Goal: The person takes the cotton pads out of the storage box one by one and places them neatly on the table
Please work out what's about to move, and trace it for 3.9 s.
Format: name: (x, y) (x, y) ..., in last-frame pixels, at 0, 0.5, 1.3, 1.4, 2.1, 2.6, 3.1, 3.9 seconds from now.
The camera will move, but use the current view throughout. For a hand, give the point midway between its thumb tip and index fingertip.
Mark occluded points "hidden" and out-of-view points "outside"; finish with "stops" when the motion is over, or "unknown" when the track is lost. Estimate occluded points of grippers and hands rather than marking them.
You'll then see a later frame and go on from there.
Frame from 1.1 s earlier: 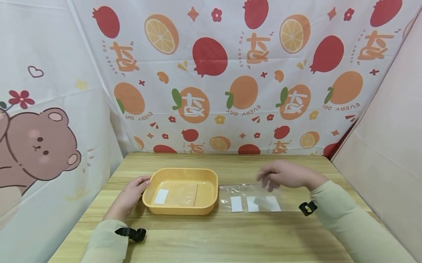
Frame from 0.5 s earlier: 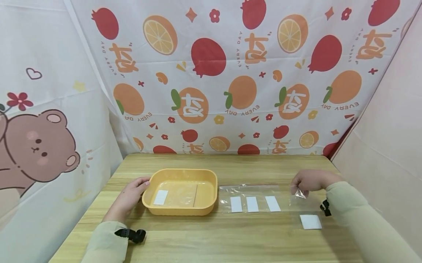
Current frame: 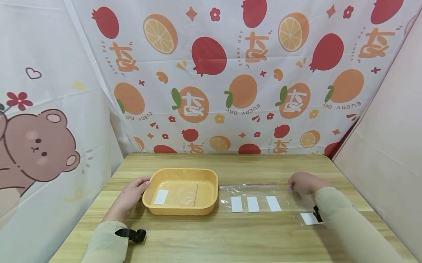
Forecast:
clear zip bag with white cotton pad: (305, 207) (299, 204) (297, 203) (297, 203) (297, 203) (300, 203) stops
right hand: (283, 191) (278, 186) (275, 184) (275, 184) (275, 183) (268, 176) (241, 171) (194, 174)

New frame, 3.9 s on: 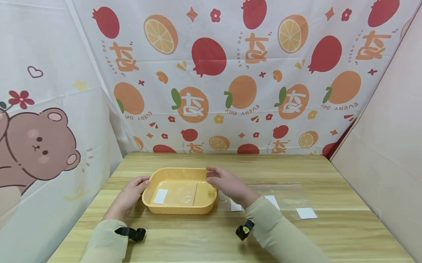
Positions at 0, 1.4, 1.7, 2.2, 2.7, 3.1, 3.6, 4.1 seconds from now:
clear zip bag with white cotton pad: (174, 194) (171, 195) (171, 195) (170, 195) (170, 197) (169, 196) (177, 191) (211, 184)
right hand: (194, 173) (182, 179) (182, 179) (175, 183) (170, 190) (164, 196) (171, 183) (196, 173)

